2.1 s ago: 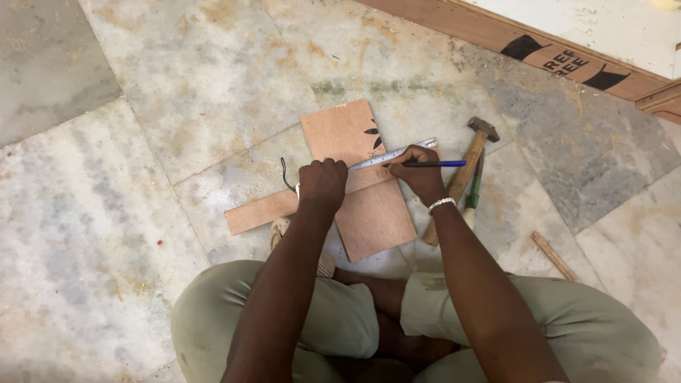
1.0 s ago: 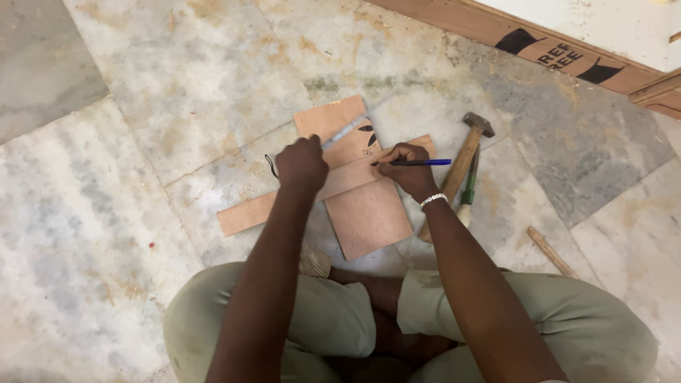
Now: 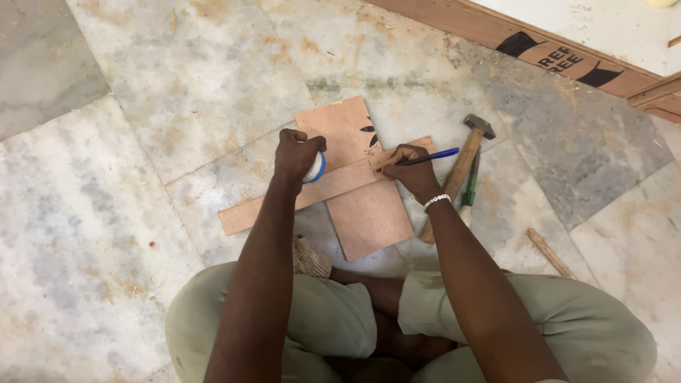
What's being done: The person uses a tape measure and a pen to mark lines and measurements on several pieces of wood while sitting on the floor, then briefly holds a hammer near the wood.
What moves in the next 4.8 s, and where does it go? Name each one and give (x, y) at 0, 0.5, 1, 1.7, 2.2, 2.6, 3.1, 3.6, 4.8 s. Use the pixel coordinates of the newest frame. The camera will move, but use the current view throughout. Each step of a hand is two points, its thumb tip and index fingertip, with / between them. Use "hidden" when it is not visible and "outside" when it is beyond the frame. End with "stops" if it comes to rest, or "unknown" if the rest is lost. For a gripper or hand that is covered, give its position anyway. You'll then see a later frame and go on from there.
white and blue tape measure: (312, 166) (311, 170) (314, 170) (319, 136) stops
left hand: (324, 145)/(302, 138) (323, 151)/(305, 146) (326, 151)/(309, 143) (351, 156)/(356, 137) (368, 187)/(363, 153) stops

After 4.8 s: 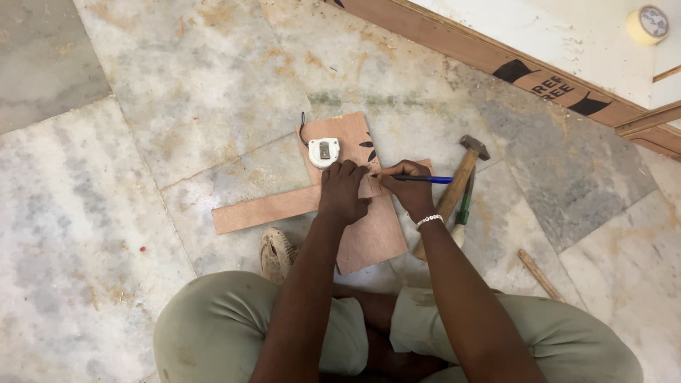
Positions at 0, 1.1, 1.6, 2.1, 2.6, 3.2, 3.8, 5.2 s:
white and blue tape measure: (323, 151) (323, 151) (323, 151) (323, 151) (323, 151) (323, 151) (324, 145) (298, 150)
black pen with blue cap: (413, 178) (413, 179) (412, 179) (426, 173) (421, 176) (409, 192) (402, 202) (383, 227)
narrow wooden strip: (322, 197) (322, 197) (325, 196) (331, 186) (329, 187) (402, 107) (376, 167) (363, 186)
left hand: (368, 203)/(366, 170) (368, 201)/(367, 169) (371, 201)/(368, 169) (348, 196)/(349, 162) (325, 206)/(327, 178) (386, 165)/(362, 124) (337, 181)/(336, 142) (299, 131)/(302, 140)
right hand: (380, 177)/(384, 176) (381, 183)/(385, 181) (383, 191)/(388, 188) (413, 160)/(414, 155) (416, 174)/(436, 162) (393, 166)/(394, 141) (374, 198)/(395, 173) (371, 236)/(393, 202)

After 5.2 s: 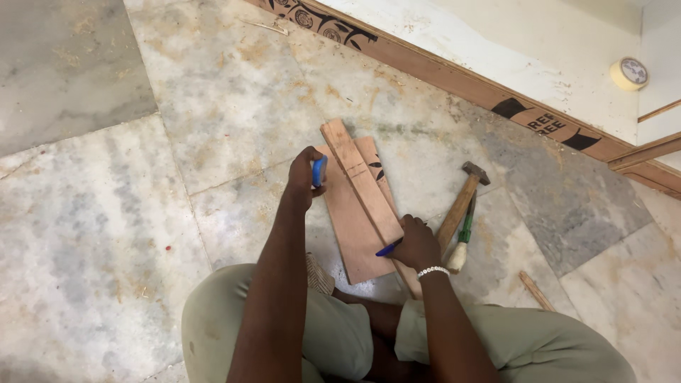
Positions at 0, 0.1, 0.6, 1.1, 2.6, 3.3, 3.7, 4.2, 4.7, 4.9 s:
white and blue tape measure: (318, 170) (321, 165) (368, 171) (337, 170) (369, 200) (377, 198) (344, 183) (319, 185) (324, 188) (325, 188)
black pen with blue cap: (393, 247) (393, 250) (408, 202) (365, 230) (416, 202) (421, 206) (492, 205) (416, 220) (367, 238) (366, 238)
left hand: (320, 153)/(321, 162) (319, 149)/(324, 153) (383, 186)/(364, 156) (342, 153)/(338, 154) (387, 224)/(374, 193) (385, 231)/(380, 192) (359, 189)/(350, 176) (333, 181)/(330, 183) (340, 181)/(332, 184) (342, 181)/(334, 184)
right hand: (381, 254)/(402, 223) (382, 260)/(404, 225) (391, 195)/(384, 186) (358, 225)/(375, 193) (389, 194)/(383, 195) (387, 201)/(397, 207) (447, 184)/(451, 176) (406, 208)/(419, 189) (361, 224)/(369, 202) (362, 225)/(370, 201)

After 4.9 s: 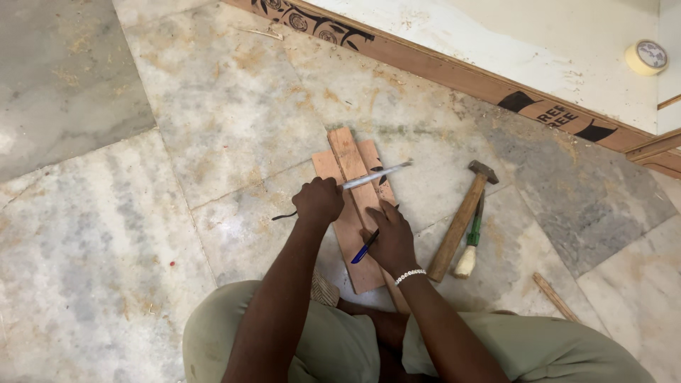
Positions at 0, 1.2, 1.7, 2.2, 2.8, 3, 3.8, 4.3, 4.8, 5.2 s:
black pen with blue cap: (366, 246) (370, 185) (397, 167) (373, 176) (375, 169) (405, 165) (405, 179) (405, 184) (388, 183) (388, 183)
right hand: (362, 233)/(369, 208) (365, 175)/(363, 173) (394, 158)/(391, 161) (364, 168)/(363, 167) (362, 159)/(365, 150) (393, 149)/(376, 149) (369, 184)/(374, 178) (368, 184)/(375, 178) (356, 185)/(360, 181) (354, 185)/(359, 182)

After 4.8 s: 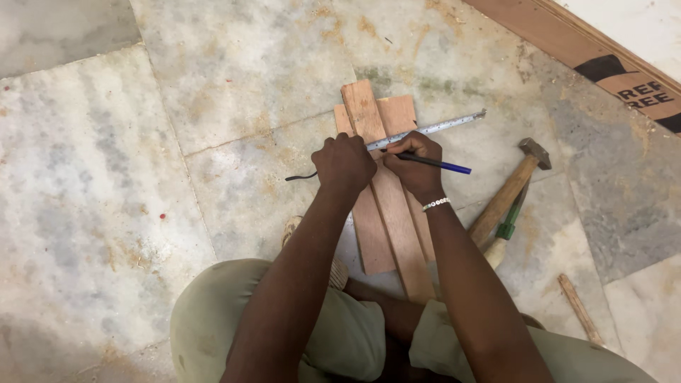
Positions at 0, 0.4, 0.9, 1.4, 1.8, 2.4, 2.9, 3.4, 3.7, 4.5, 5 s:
white and blue tape measure: (347, 156) (346, 157) (346, 156) (346, 157) (345, 157) (341, 154) (341, 156) (341, 153) (345, 151) (322, 155) (322, 157)
black pen with blue cap: (427, 161) (426, 161) (423, 160) (423, 160) (422, 159) (424, 159) (423, 160) (424, 162) (423, 162) (423, 162) (412, 213)
left hand: (363, 156)/(359, 156) (363, 156)/(359, 156) (362, 156)/(357, 155) (362, 155)/(357, 155) (362, 155)/(357, 154) (358, 147)/(355, 151) (358, 150)/(355, 152) (361, 141)/(356, 141) (374, 136)/(348, 131) (346, 150)/(329, 134) (350, 161)/(334, 140)
right hand: (387, 156)/(393, 153) (385, 156)/(392, 154) (384, 154)/(390, 153) (383, 154)/(389, 153) (383, 155)/(389, 153) (384, 159)/(390, 156) (383, 158)/(390, 156) (385, 156)/(393, 156) (382, 157)/(391, 155) (385, 155)/(390, 154) (402, 192)/(404, 180)

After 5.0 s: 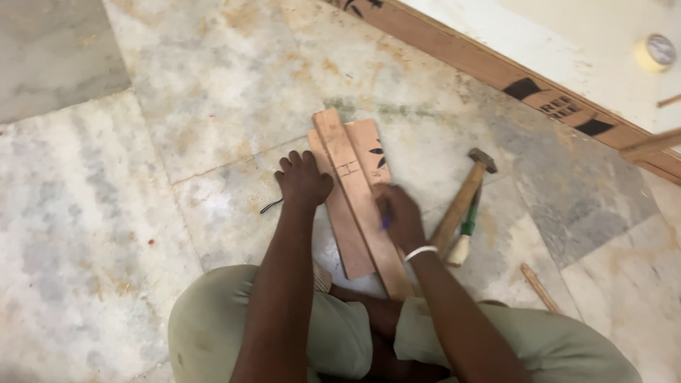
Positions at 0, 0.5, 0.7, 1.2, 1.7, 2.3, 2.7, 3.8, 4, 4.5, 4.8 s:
white and blue tape measure: (299, 179) (308, 187) (308, 187) (308, 187) (296, 175) (308, 169) (267, 144) stops
black pen with blue cap: (386, 218) (411, 186) (424, 196) (487, 204) (494, 199) (463, 203) (460, 200) (394, 173) (387, 177) (367, 223) (367, 223)
narrow wooden strip: (364, 203) (394, 181) (383, 173) (368, 176) (347, 185) (340, 206) stops
wooden-handled hammer: (460, 204) (460, 204) (460, 204) (460, 204) (460, 204) (460, 204) (460, 204) (460, 204) (460, 204) (467, 197) (439, 191)
green and white handled chisel: (468, 222) (468, 222) (468, 222) (468, 222) (468, 222) (468, 222) (468, 222) (468, 222) (468, 222) (452, 199) (418, 188)
left hand: (325, 179)/(308, 163) (376, 177)/(356, 163) (393, 190)/(363, 174) (344, 204)/(343, 173) (313, 190)/(319, 171) (330, 185)/(323, 160) (337, 167)/(337, 150) (355, 168)/(348, 154) (346, 174)/(346, 159) (419, 188)/(411, 162) (438, 207)/(418, 186)
right hand: (375, 200)/(375, 189) (377, 175)/(408, 174) (385, 184)/(392, 185) (435, 177)/(433, 169) (447, 174)/(464, 166) (424, 190)/(448, 176) (423, 190)/(447, 176) (423, 197)/(436, 181) (453, 223)/(485, 208) (476, 205)/(462, 190) (447, 211)/(440, 185)

